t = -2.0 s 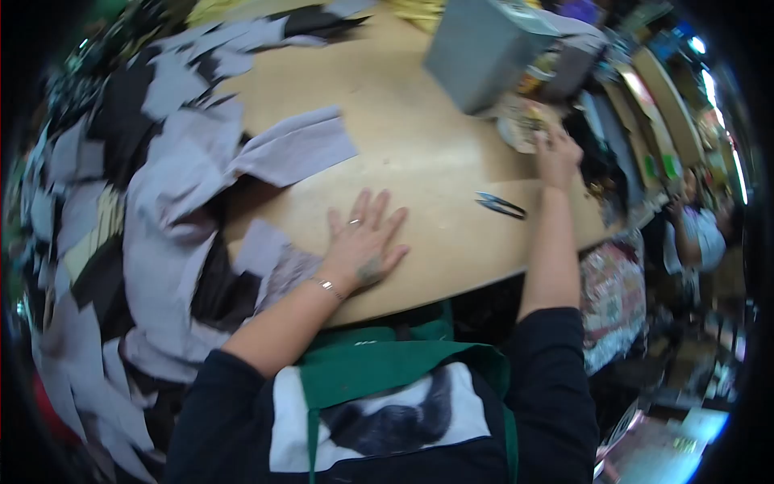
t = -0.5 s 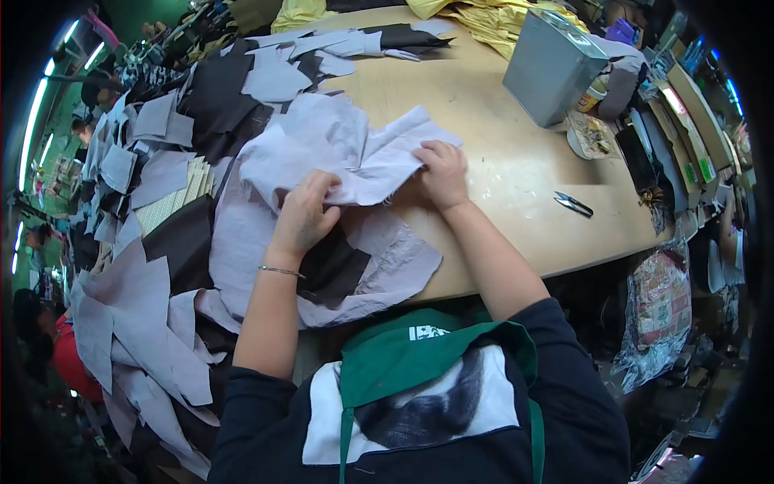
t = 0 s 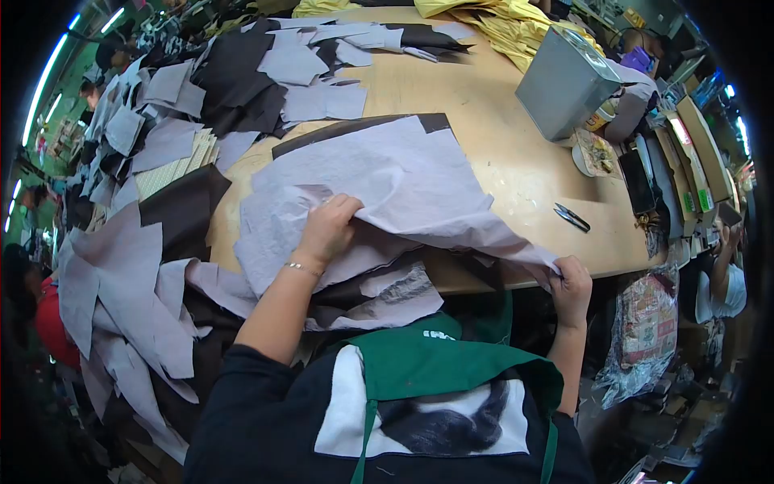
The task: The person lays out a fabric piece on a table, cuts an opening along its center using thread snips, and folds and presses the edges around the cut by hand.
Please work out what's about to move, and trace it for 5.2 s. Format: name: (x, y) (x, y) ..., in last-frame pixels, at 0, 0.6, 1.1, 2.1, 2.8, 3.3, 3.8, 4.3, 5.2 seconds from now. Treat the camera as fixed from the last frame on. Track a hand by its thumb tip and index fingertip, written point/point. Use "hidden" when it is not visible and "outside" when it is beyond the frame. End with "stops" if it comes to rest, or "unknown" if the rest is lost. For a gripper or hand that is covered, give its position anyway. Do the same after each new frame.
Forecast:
lavender and dark brown sewn fabric piece: (375, 212) (252, 437) (402, 228) (386, 216) (347, 226) (393, 223) (378, 224) (376, 225) (418, 220)
left hand: (349, 224)/(359, 207) outside/(167, 481) (344, 180)/(346, 162) (451, 249)/(456, 221) (438, 255)/(429, 201) (474, 271)/(486, 222) (460, 272)/(468, 218) (460, 274)/(468, 219) (498, 256)/(501, 237)
right hand: (547, 271)/(555, 267) (375, 393)/(376, 368) (493, 214)/(503, 211) (457, 286)/(461, 271) (453, 304)/(451, 290) (473, 293)/(476, 281) (479, 253)/(479, 241) (492, 258)/(486, 246) (519, 254)/(519, 245)

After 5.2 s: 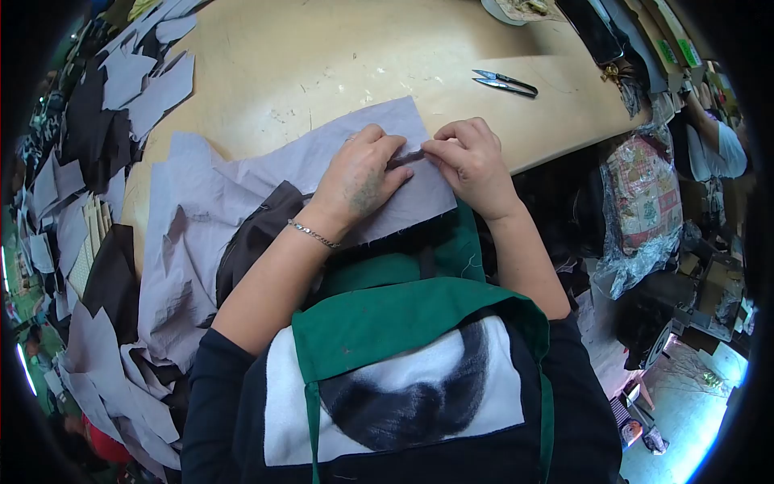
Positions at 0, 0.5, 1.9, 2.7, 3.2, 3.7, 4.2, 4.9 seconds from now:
lavender and dark brown sewn fabric piece: (260, 188) (256, 187) (235, 209) (218, 218) (222, 219) (233, 214) (243, 210) (245, 207)
left hand: (404, 172)/(400, 144) (392, 156)/(395, 135) (338, 199)/(338, 176) (300, 205)/(309, 182) (313, 215)/(310, 199) (344, 183)/(351, 162) (370, 173)/(374, 155) (384, 165)/(389, 147)
right hand: (434, 158)/(427, 149) (437, 168)/(427, 155) (406, 183)/(393, 170) (360, 210)/(346, 201) (359, 210)/(345, 201) (365, 211)/(352, 203) (406, 189)/(399, 176) (409, 190)/(393, 171)

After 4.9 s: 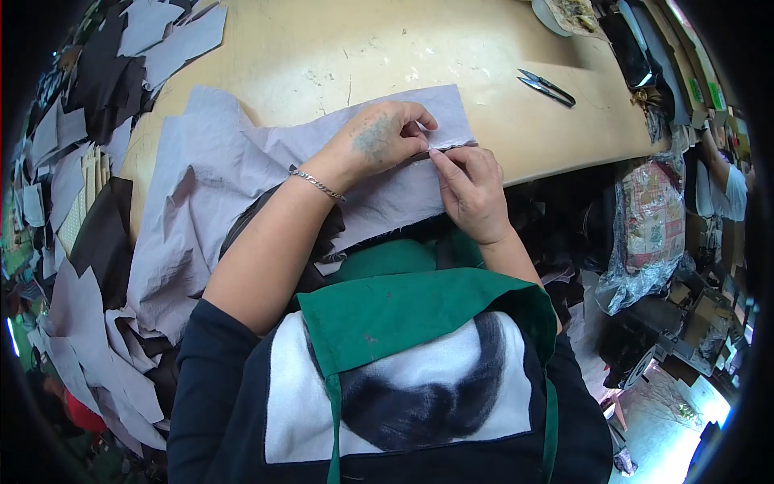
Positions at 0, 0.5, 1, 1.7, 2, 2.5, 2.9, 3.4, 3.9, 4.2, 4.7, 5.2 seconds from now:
left hand: (424, 146)/(430, 129) (424, 149)/(430, 128) (427, 152)/(439, 129) (423, 154)/(435, 131) (424, 153)/(448, 133) (424, 148)/(448, 123) (420, 147)/(445, 118) (418, 147)/(443, 119) (416, 147)/(441, 99) (414, 147)/(440, 105) (414, 147)/(443, 107) (412, 147)/(437, 111)
right hand: (443, 176)/(433, 153) (442, 178)/(432, 157) (442, 175)/(434, 160) (442, 175)/(434, 161) (442, 177)/(434, 163) (443, 174)/(436, 161) (443, 163)/(434, 150) (443, 167)/(436, 155) (439, 154)/(433, 140) (445, 157)/(441, 144) (461, 157)/(464, 149) (467, 166)/(475, 154)

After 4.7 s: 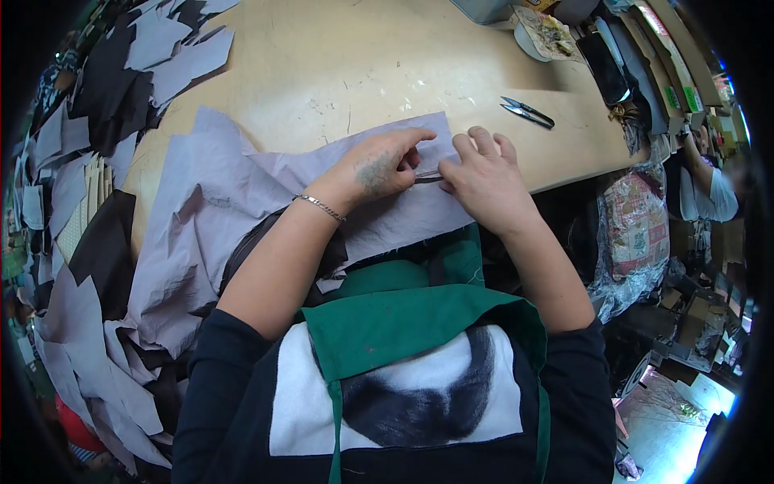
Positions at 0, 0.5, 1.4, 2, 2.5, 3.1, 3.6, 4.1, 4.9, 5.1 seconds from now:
left hand: (407, 172)/(434, 135) (406, 172)/(428, 139) (409, 172)/(432, 143) (442, 199)/(444, 155) stops
right hand: (450, 180)/(452, 173) (456, 189)/(462, 177) (449, 180)/(456, 167) (460, 182)/(463, 162) (463, 181)/(467, 169) (464, 178)/(467, 171) (465, 176)/(472, 166) (464, 177)/(465, 166) stops

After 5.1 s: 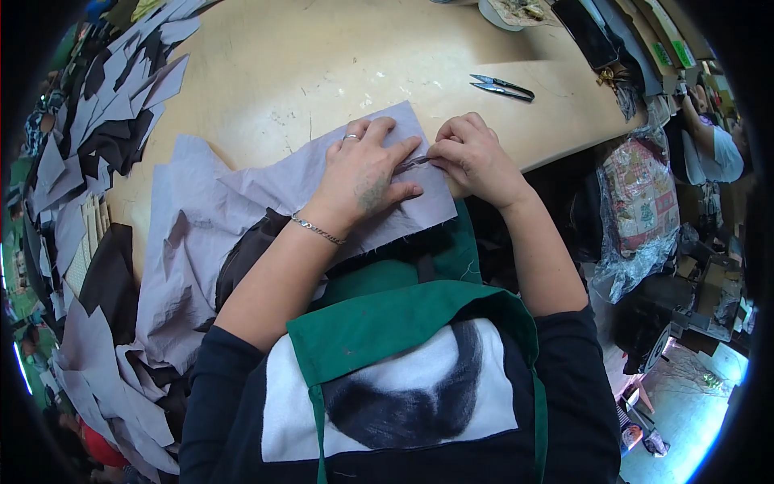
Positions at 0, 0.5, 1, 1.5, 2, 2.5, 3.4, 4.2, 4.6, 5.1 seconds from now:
left hand: (414, 193)/(416, 143) (424, 155)/(414, 146) (420, 156)/(414, 152) (418, 153)/(411, 148) (418, 156)/(410, 154) (419, 166)/(416, 136) (423, 184)/(418, 134) (423, 188)/(418, 134) (411, 199)/(400, 143) unknown
right hand: (436, 166)/(434, 156) (442, 167)/(436, 160) (442, 170)/(435, 158) (444, 166)/(436, 158) (450, 167)/(442, 155) (445, 174)/(435, 160) (441, 168)/(427, 163) (434, 173)/(430, 161) (429, 172)/(420, 161) (430, 173)/(413, 165)

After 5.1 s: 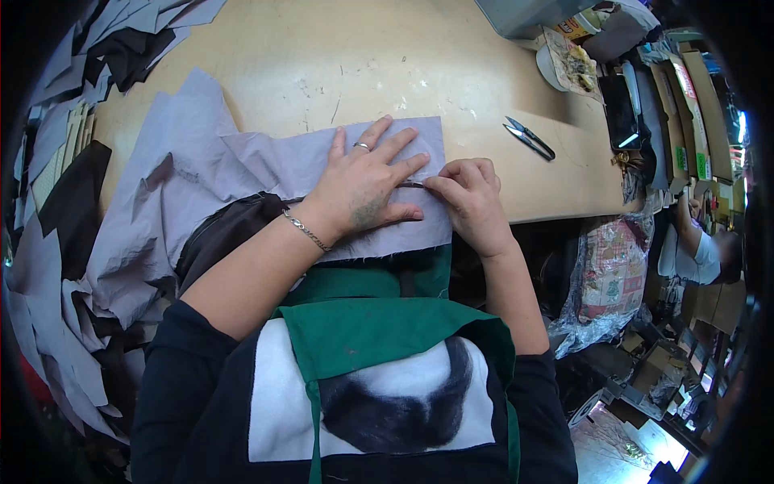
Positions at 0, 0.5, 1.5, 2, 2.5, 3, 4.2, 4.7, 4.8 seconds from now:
right hand: (439, 198)/(426, 185) (441, 202)/(422, 186) (444, 198)/(427, 184) (471, 195)/(457, 184) (430, 197)/(421, 187) (431, 197)/(415, 189) (440, 193)/(420, 185) (463, 191)/(442, 183) (466, 191)/(445, 183)

